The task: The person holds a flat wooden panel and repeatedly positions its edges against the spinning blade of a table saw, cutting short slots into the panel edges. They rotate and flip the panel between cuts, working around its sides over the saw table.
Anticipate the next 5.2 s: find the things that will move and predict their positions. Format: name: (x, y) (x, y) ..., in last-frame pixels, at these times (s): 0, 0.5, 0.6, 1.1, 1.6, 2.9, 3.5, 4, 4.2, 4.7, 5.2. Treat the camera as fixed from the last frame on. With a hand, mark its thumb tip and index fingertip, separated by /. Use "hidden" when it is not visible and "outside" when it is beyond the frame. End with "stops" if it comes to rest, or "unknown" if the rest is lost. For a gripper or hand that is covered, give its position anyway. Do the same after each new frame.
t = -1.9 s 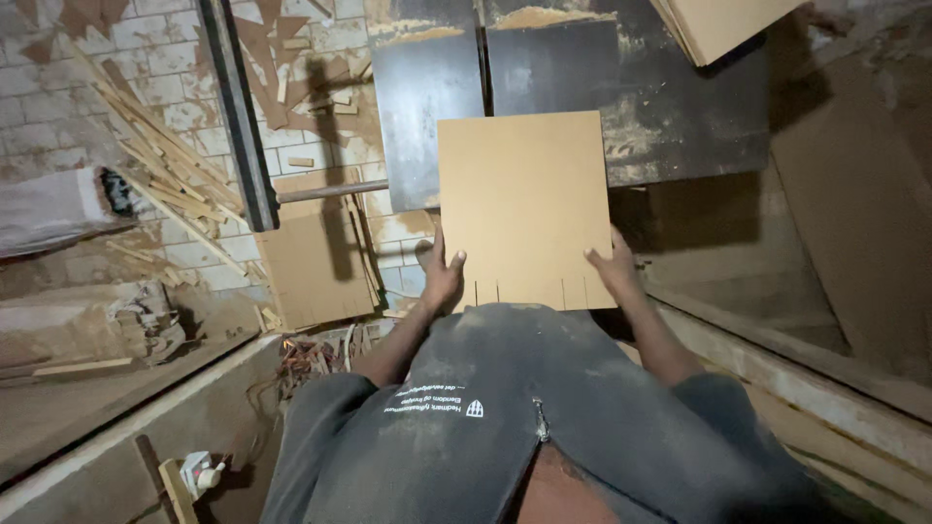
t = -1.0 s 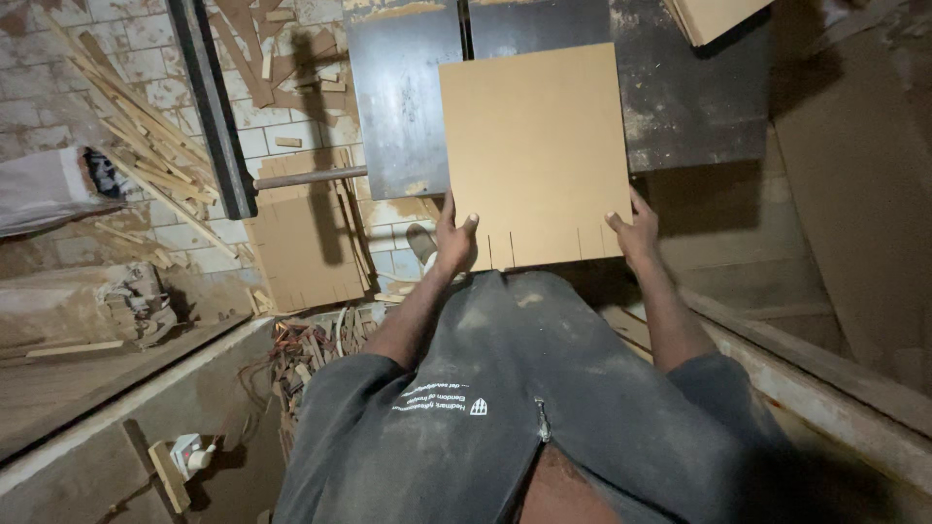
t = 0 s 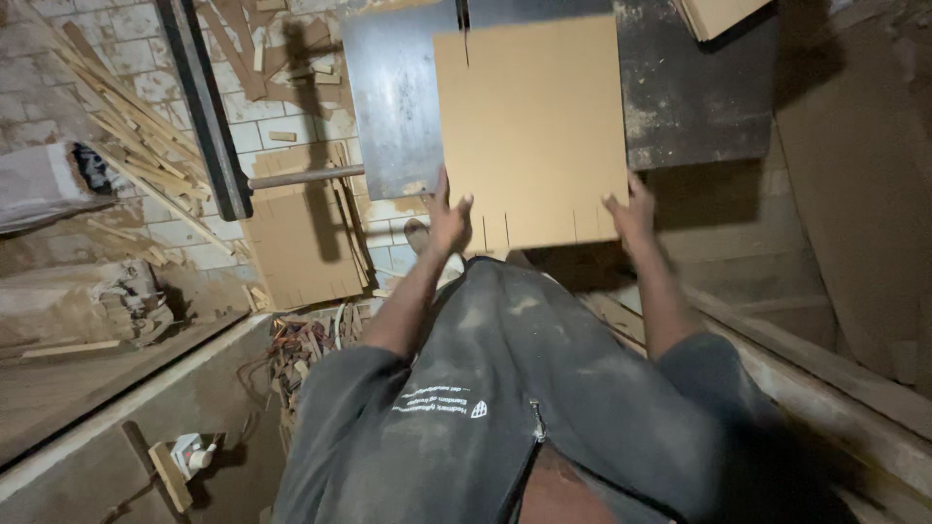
tan wooden panel: (532, 134) (512, 161) (512, 157) (506, 105) (482, 183) (439, 125) (440, 175) (423, 170) (422, 159) (410, 120) (405, 157)
left hand: (472, 186)/(450, 151) (460, 220)/(433, 184) (456, 215)/(429, 179) (451, 159)/(424, 120) (426, 241)/(398, 209) (387, 181)/(357, 143) (388, 233)/(363, 197) (372, 229)/(346, 193) (370, 217)/(342, 178) (362, 177)/(335, 131) (351, 213)/(315, 173)
right hand: (598, 191)/(618, 154) (583, 214)/(601, 180) (581, 209)/(599, 174) (575, 155)/(593, 116) (553, 232)/(566, 201) (511, 177)/(529, 140) (513, 226)/(527, 192) (496, 218)/(515, 185) (493, 206)/(512, 172) (485, 167)/(505, 131) (478, 219)/(492, 188)

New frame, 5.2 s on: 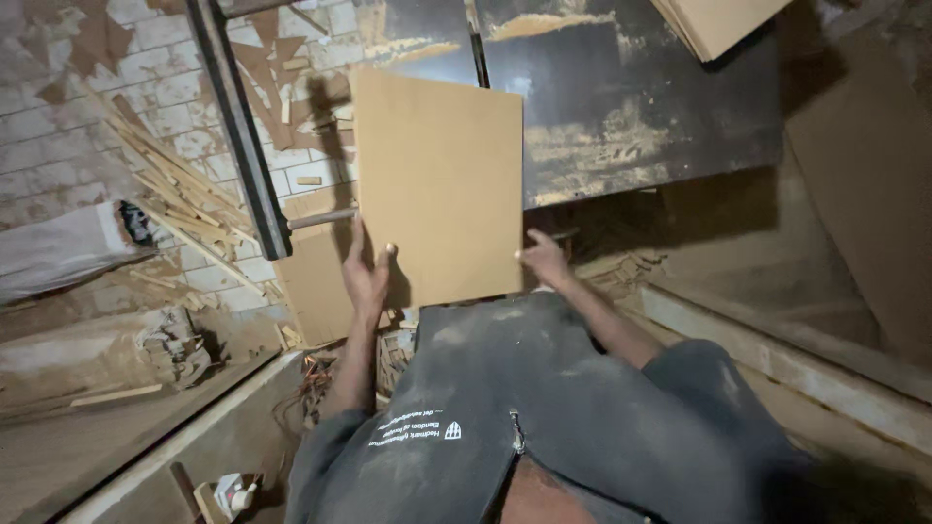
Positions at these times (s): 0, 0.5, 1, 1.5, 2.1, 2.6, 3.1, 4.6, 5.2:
tan wooden panel: (438, 189) (522, 157) (493, 171) (501, 171) (487, 158) (494, 168) (563, 195) (538, 174) (534, 146)
left hand: (392, 244)/(359, 209) (416, 203)/(455, 162) (403, 202)/(351, 185) (399, 211)/(357, 191) (392, 198)/(358, 186) (416, 209)/(371, 183) (490, 204)/(462, 173) (467, 192)/(439, 162) (460, 160)/(438, 127)
right hand: (508, 243)/(519, 213) (574, 120)/(583, 93) (570, 114)/(585, 83) (558, 120)/(567, 85) (578, 100)/(571, 82) (574, 153)/(597, 114) (631, 178)/(648, 151) (608, 157)/(623, 125) (604, 135)/(626, 106)

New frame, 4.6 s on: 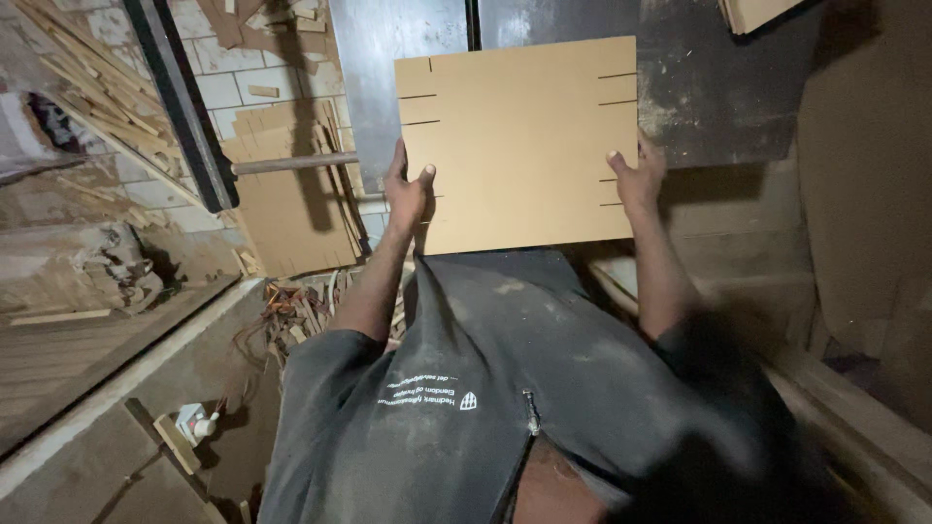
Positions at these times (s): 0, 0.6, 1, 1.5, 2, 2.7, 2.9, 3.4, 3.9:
tan wooden panel: (521, 148) (520, 116) (453, 160) (451, 110) (438, 158) (405, 122) (404, 135) (329, 171) (485, 124)
left hand: (438, 158)/(408, 118) (432, 124)/(408, 77) (373, 168)/(343, 131) (365, 119)/(327, 77) (353, 169)/(320, 129) (322, 142)/(293, 97) (315, 146)/(285, 101) (314, 196)/(282, 122) (347, 160)/(171, 139)
right hand: (602, 140)/(626, 102) (603, 112)/(634, 79) (545, 156)/(562, 120) (548, 108)/(573, 67) (531, 155)/(551, 117) (501, 120)/(519, 76) (498, 136)/(523, 96) (405, 163)/(378, 113) (610, 105)/(622, 90)

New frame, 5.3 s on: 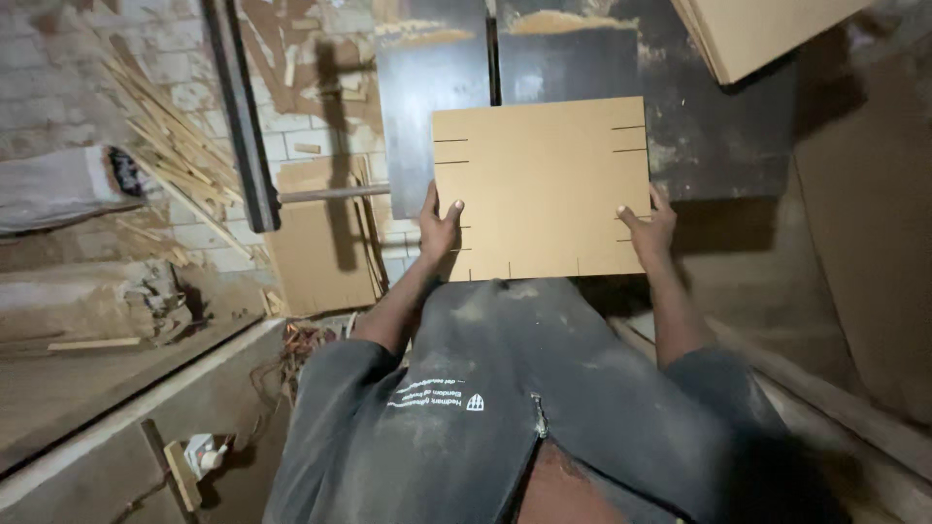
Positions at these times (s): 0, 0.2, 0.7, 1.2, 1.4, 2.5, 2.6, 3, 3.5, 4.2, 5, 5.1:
tan wooden panel: (542, 189) (563, 198) (570, 180) (568, 164) (569, 186) (516, 200) (491, 201) (475, 184) (473, 161) (440, 188) (416, 238) (398, 253)
left hand: (464, 195)/(445, 162) (482, 197)/(467, 164) (489, 170)/(472, 137) (488, 148)/(465, 117) (487, 173)/(467, 142) (440, 189)/(418, 160) (422, 193)/(397, 165) (405, 173)/(381, 144) (404, 149)/(382, 118) (373, 176)/(352, 147) (335, 267)/(314, 254) (318, 306)/(298, 298)
right hand: (616, 198)/(641, 166) (631, 202)/(656, 172) (638, 172)/(664, 142) (637, 162)/(666, 134) (634, 184)/(662, 156) (589, 192)/(611, 158) (572, 194)/(592, 160) (557, 173)/(578, 137) (559, 151)/(582, 114) (534, 173)/(553, 139) (493, 219)/(493, 182) (469, 229)/(461, 197)

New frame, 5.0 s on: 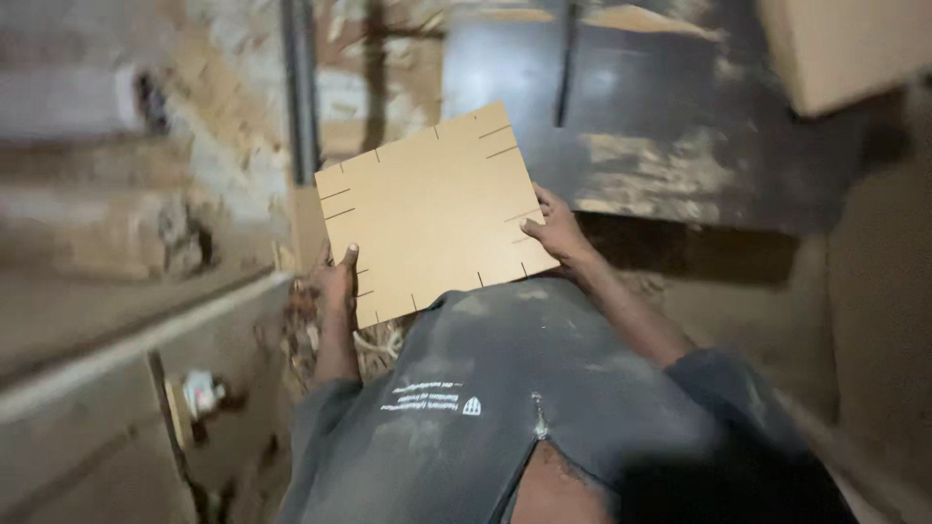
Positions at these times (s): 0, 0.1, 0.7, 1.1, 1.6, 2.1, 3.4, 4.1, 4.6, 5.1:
tan wooden panel: (433, 218) (412, 230) (355, 273) (339, 207) stops
tan wooden panel: (856, 47) (856, 47) (856, 47) (856, 47) (856, 47) (865, 63) (903, 38) (718, 120) (618, 124) (598, 136)
left hand: (357, 242)/(337, 226) (334, 277)/(314, 266) (293, 371)/(282, 369) (360, 302)/(361, 305) (396, 265)/(392, 262) (465, 300)/(458, 293) (473, 318)/(459, 307) (593, 141)/(595, 131) (515, 166)/(519, 152) (496, 156)/(484, 124)
right hand: (521, 223)/(528, 186) (495, 228)/(492, 195) (332, 246)/(317, 220) (452, 229)/(455, 216) (698, 162)/(702, 171) (825, 75)/(860, 72) (922, 34)/(912, 34) (708, 273)/(716, 247) (679, 216)/(774, 189) (685, 163)/(699, 155)

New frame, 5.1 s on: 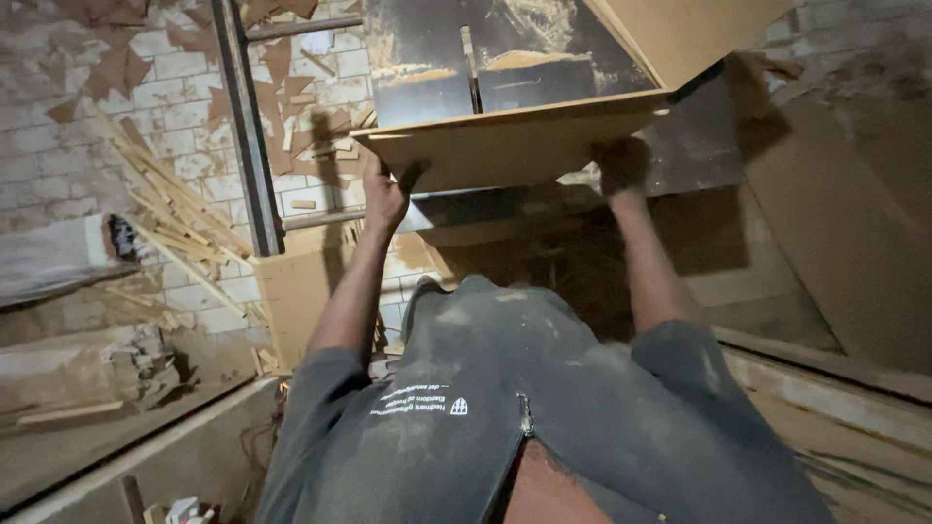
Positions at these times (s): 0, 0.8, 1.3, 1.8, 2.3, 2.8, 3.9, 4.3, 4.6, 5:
tan wooden panel: (510, 143) (493, 144) (508, 146) (496, 135) (520, 235) (538, 215) (534, 176) (536, 189) (523, 222) (519, 204)
left hand: (426, 159)/(410, 136) (434, 153)/(404, 125) (414, 162)/(402, 121) (429, 162)/(402, 127) (470, 236)/(449, 212) (493, 216)/(467, 193) (488, 155)/(465, 128) (490, 175)/(461, 157) (476, 218)/(451, 199) (472, 196)/(454, 173)
right hand: (576, 134)/(584, 126) (545, 140)/(564, 124) (544, 139)/(567, 123) (553, 145)/(571, 121) (573, 233)/(590, 206) (593, 206)/(607, 177) (582, 146)/(598, 117) (588, 174)/(606, 144) (579, 205)/(597, 180) (573, 186)/(590, 160)

